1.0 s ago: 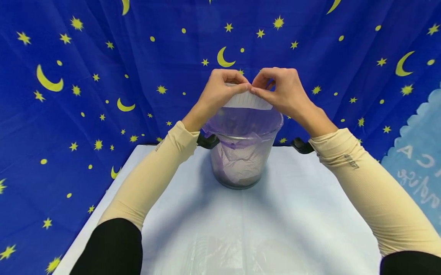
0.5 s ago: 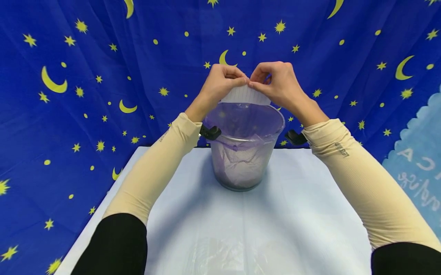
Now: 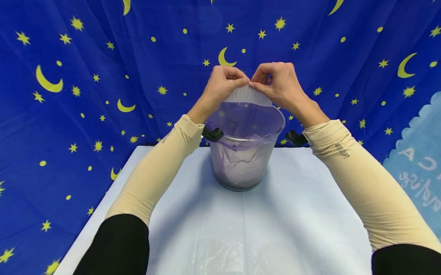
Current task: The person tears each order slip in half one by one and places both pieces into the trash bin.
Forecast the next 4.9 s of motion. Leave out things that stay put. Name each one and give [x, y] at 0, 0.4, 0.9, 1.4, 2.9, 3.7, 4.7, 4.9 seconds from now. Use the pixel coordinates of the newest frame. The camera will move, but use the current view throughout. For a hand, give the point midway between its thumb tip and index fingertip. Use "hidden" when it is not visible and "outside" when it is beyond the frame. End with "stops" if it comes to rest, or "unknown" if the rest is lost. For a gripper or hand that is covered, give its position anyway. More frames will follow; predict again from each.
left hand: [247, 80] [248, 81] [245, 86] [245, 89] [214, 91] [190, 102] [194, 129] [195, 135]
right hand: [249, 82] [252, 83] [250, 85] [251, 80] [278, 79] [304, 102] [303, 139] [302, 144]

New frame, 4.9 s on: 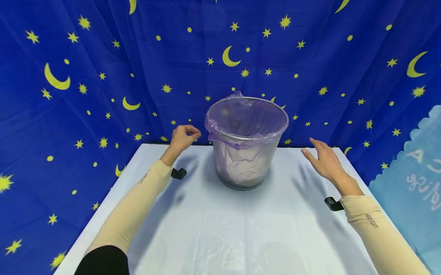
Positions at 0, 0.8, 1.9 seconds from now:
left hand: [198, 134] [200, 151] [199, 166]
right hand: [306, 144] [295, 160] [290, 180]

